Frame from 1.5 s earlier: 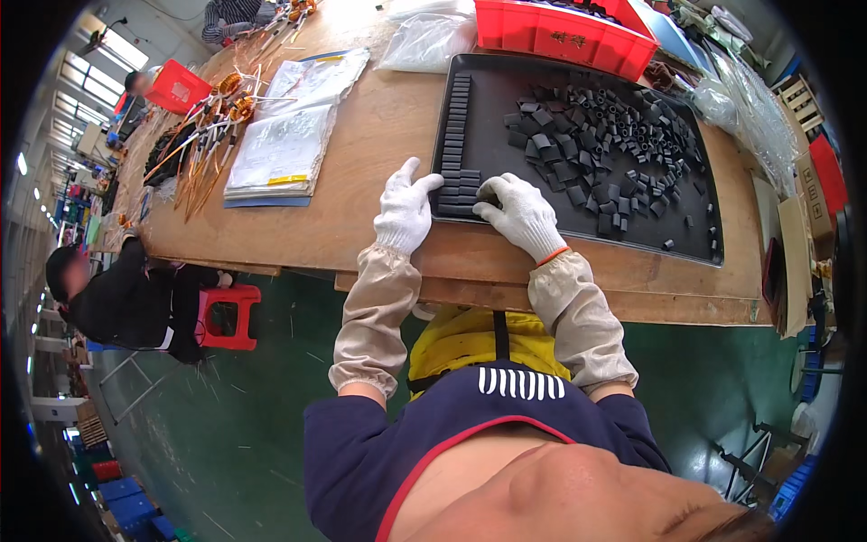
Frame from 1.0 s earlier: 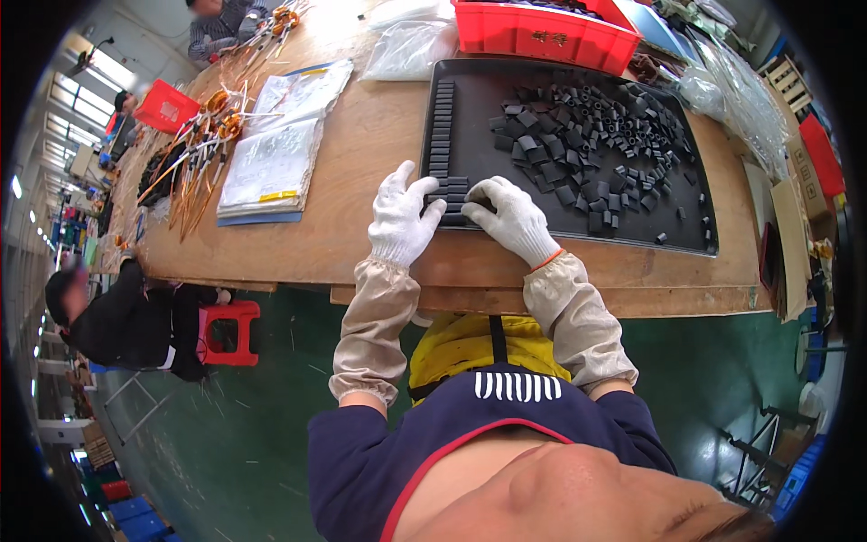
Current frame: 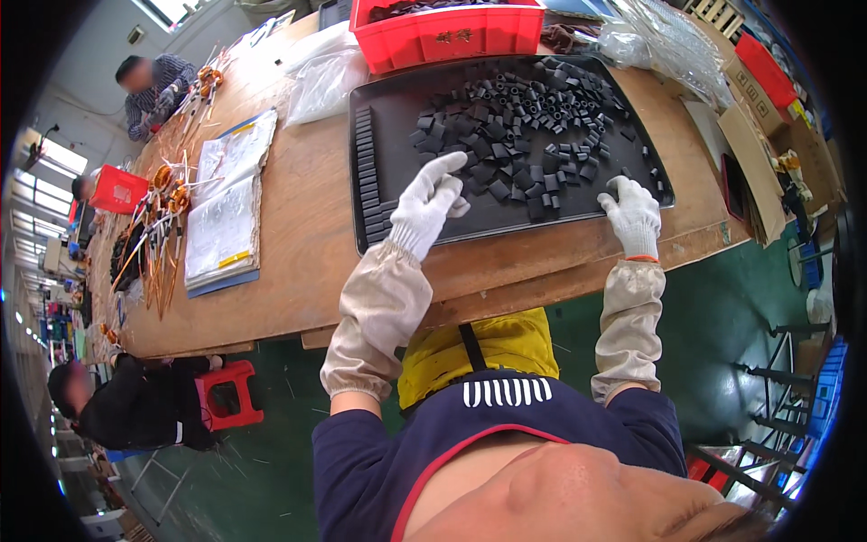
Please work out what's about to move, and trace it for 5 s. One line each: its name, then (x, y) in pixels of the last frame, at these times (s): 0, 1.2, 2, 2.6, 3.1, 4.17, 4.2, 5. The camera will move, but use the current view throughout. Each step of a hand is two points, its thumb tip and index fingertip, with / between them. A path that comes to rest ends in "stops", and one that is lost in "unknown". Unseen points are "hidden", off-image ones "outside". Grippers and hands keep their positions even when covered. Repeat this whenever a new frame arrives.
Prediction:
flat black sleeve: hidden (470, 206) (483, 204) (477, 204) (385, 192) (387, 199) stops
flat black sleeve: hidden hidden hidden hidden hidden (473, 201) (474, 201) (459, 182)
left hand: (455, 184)/(458, 161) (483, 217)/(474, 195) (479, 214)/(478, 205) (471, 213)/(471, 201) (383, 198)/(384, 183) (467, 209)/(466, 185) (466, 211)/(464, 185) (450, 184)/(453, 176)
right hand: (602, 196)/(615, 185) (493, 209)/(479, 199) (494, 199)/(495, 181) (497, 205)/(489, 178) (505, 196)/(501, 165) (552, 189)/(555, 174) (547, 194)/(551, 178) (489, 183)/(482, 160)

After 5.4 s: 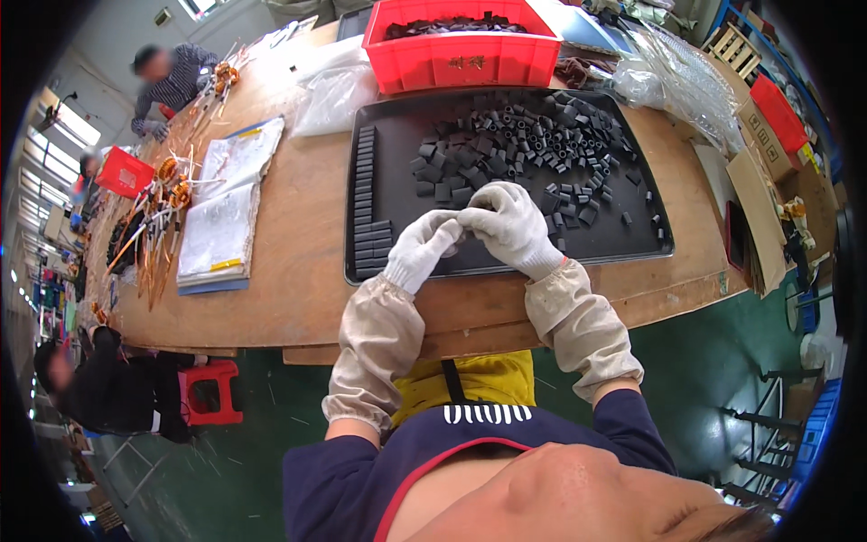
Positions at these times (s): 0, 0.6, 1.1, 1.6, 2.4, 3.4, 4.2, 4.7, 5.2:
flat black sleeve: (461, 217) (463, 220) (462, 221) (462, 219) (390, 205) (382, 215) stops
flat black sleeve: hidden hidden hidden hidden hidden hidden (489, 199) (470, 194) (482, 192)
left hand: (456, 224)/(463, 218) (462, 229)/(467, 219) (456, 227)/(461, 219) (459, 228)/(462, 219) (385, 211)/(383, 196) (546, 253)/(561, 240) (482, 199)/(486, 193) (465, 199)/(462, 186) (478, 197)/(475, 184)
right hand: (474, 228)/(465, 219) (475, 230)/(465, 216) (476, 216)/(478, 198) (472, 222)/(469, 210) (484, 206)/(478, 186) (573, 152)/(570, 141) (492, 209)/(488, 187) (506, 183)/(511, 169) (498, 200)/(494, 185)

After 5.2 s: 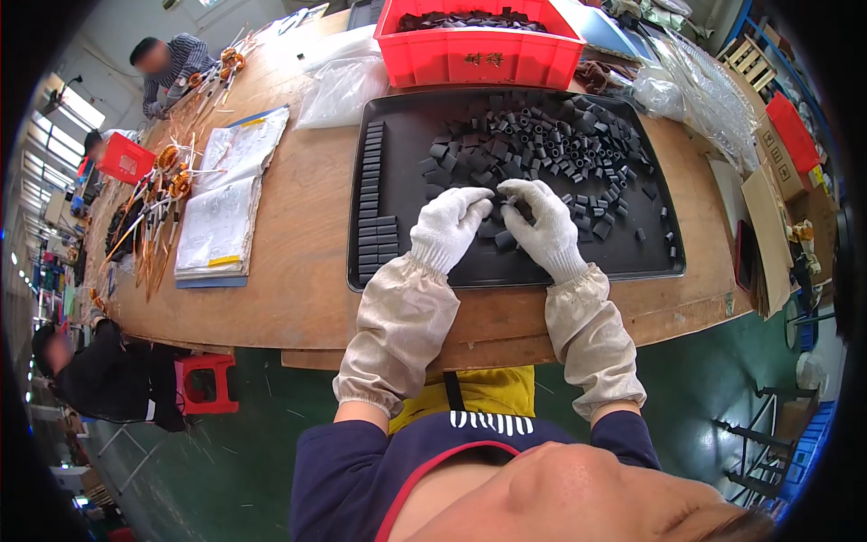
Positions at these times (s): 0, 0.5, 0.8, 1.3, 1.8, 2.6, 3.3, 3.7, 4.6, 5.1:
flat black sleeve: (493, 202) (501, 207) (504, 207) (501, 205) (500, 204) (392, 208) stops
flat black sleeve: hidden hidden hidden hidden hidden hidden hidden hidden (489, 186) (505, 198)
left hand: (488, 206)/(486, 191) (503, 220)/(499, 202) (505, 220)/(499, 197) (498, 218)/(496, 200) (497, 214)/(496, 203) (384, 213)/(386, 201) (494, 212)/(519, 194) (488, 210)/(500, 193) (485, 188)/(485, 181) (501, 204)/(500, 192)
right hand: (509, 210)/(506, 195) (514, 211)/(504, 200) (517, 205)/(509, 194) (513, 203)/(512, 190) (510, 211)/(505, 200) (528, 185)/(531, 169) (557, 178)/(556, 160) (532, 201)/(527, 179) (545, 200)/(542, 183) (516, 206)/(510, 193)

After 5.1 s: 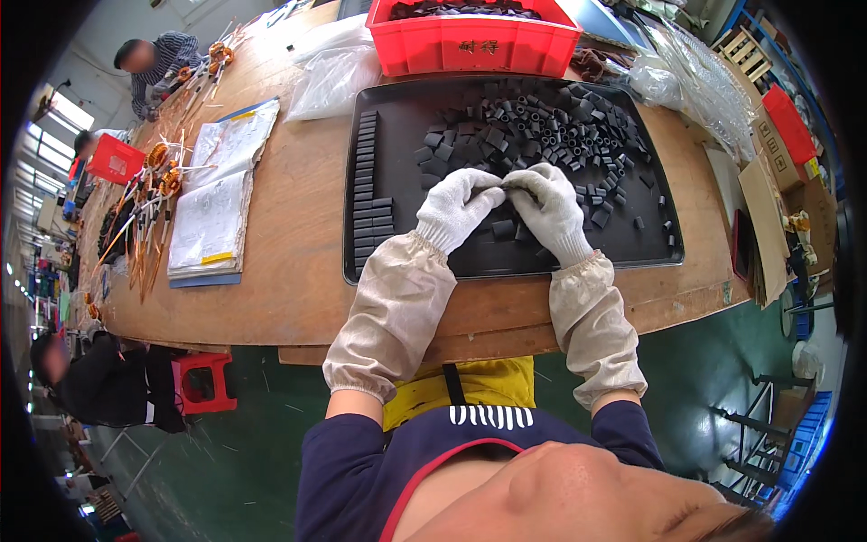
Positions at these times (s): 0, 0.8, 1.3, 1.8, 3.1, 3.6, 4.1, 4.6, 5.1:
flat black sleeve: (503, 187) (506, 187) (505, 187) (500, 184) (382, 193) stops
flat black sleeve: hidden hidden hidden hidden hidden (464, 200) (466, 209) (480, 217) (473, 215)
left hand: (499, 194)/(497, 181) (499, 191)/(500, 181) (500, 197)/(501, 185) (490, 196)/(493, 180) (440, 204)/(451, 187) (451, 203)/(455, 193) (465, 213)/(464, 209) (471, 224)/(467, 215) (465, 219)/(467, 210)
right hand: (514, 195)/(508, 182) (522, 185)/(517, 165) (517, 191)/(513, 179) (514, 191)/(509, 179) (554, 179)/(549, 149) (557, 175)/(552, 152) (540, 185)/(535, 173) (488, 209)/(485, 193) (488, 208)/(486, 198)

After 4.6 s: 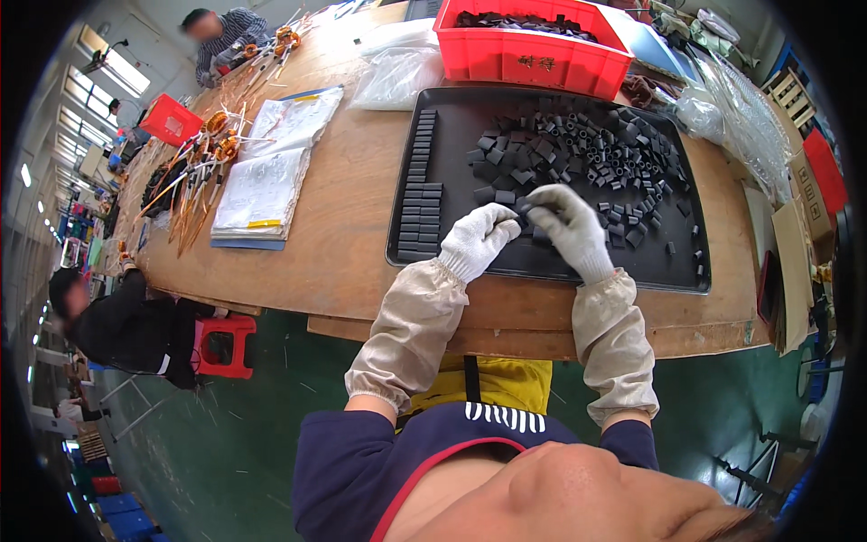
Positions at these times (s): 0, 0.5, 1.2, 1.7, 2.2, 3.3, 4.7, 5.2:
flat black sleeve: (522, 220) (516, 217) (514, 218) (434, 170) (434, 178) stops
flat black sleeve: hidden hidden hidden hidden hidden (506, 200) (511, 227) (515, 221)
left hand: (512, 227)/(509, 218) (507, 221)/(510, 214) (513, 226)/(512, 211) (429, 174)/(430, 164) (425, 179)/(433, 169) (496, 211)/(495, 198) (512, 239)/(503, 228) (512, 230)/(514, 222)
right hand: (530, 214)/(529, 198) (530, 212)/(529, 203) (524, 229)/(523, 216) (520, 221)/(520, 203) (524, 217)/(525, 201) (597, 184)/(597, 166) (525, 228)/(516, 219) (531, 222)/(523, 211)

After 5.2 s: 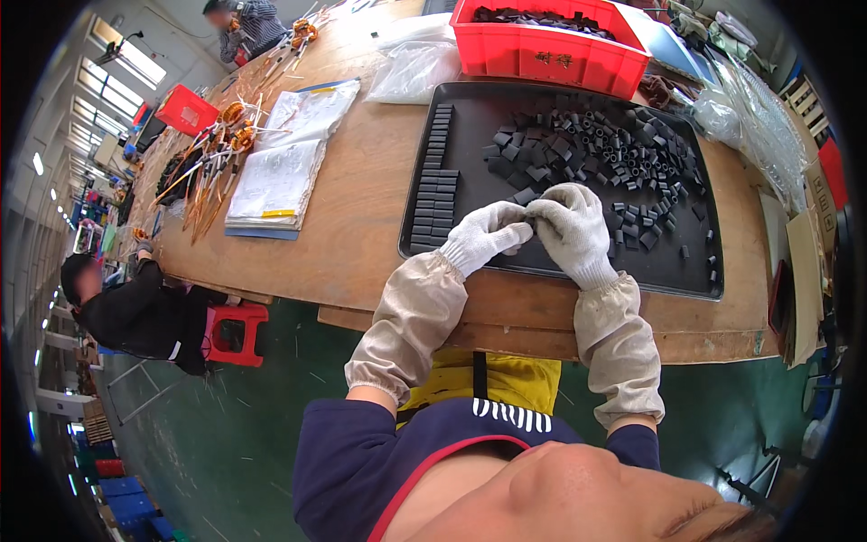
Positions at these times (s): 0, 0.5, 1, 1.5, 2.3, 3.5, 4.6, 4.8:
flat black sleeve: (528, 218) (526, 218) (530, 218) (526, 213) (457, 159) (450, 167) stops
left hand: (526, 227)/(528, 219) (526, 227)/(529, 224) (527, 228)/(529, 223) (520, 222)/(523, 218) (451, 166)/(454, 156) (351, 248)/(330, 232) (513, 224)/(517, 203) (508, 218)/(513, 200)
right hand: (544, 220)/(537, 208) (537, 218)/(530, 207) (546, 210)/(538, 199) (534, 221)/(537, 207) (532, 218)/(539, 186) (585, 193)/(586, 177) (641, 218)/(641, 207) (626, 211)/(628, 197)

